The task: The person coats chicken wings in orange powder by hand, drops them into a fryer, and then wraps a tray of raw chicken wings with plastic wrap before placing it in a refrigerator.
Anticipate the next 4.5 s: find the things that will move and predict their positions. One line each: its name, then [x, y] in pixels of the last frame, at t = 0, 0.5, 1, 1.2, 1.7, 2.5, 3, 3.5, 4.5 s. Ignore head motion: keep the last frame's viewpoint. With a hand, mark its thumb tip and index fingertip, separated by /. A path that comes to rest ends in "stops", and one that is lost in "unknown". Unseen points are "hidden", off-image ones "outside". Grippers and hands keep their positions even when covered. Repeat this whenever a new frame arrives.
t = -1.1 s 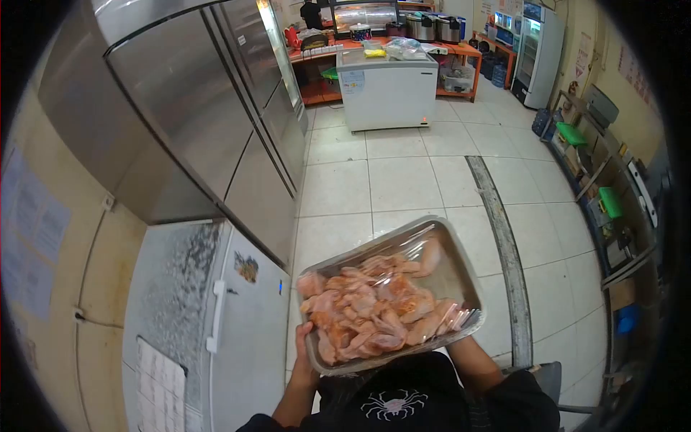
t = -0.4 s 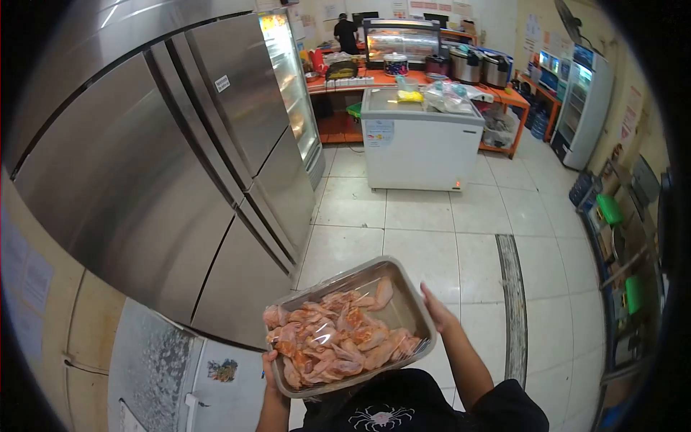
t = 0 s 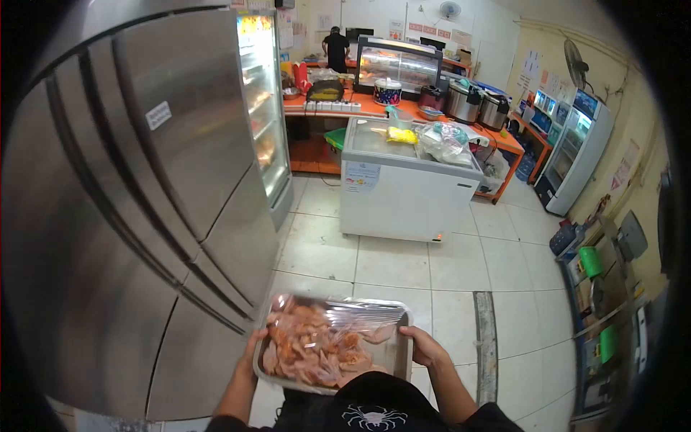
plastic-wrapped metal tray of chicken wings: [334, 343] [362, 185] [326, 134] [320, 129] [291, 100] [276, 55] [252, 57] [258, 54] hidden
glass refrigerator door: [262, 110] [262, 110] [262, 110] [264, 89] [267, 75] [301, 53] [301, 54] [288, 54] [258, 87]
left hand: [263, 323]/[287, 319] [301, 276]/[297, 282] [271, 98]/[268, 99] [250, 80]/[248, 77] [262, 74]/[263, 72] [327, 68]/[328, 61] [324, 72]/[328, 65] [311, 73]/[311, 71] [276, 136]/[276, 138]
right hand: [400, 325]/[388, 328] [401, 209]/[395, 209] [356, 149]/[352, 152] [349, 145]/[346, 147] [319, 117]/[311, 122] [297, 70]/[291, 73] [261, 55]/[260, 61] [303, 160]/[304, 163] [326, 197]/[327, 201]

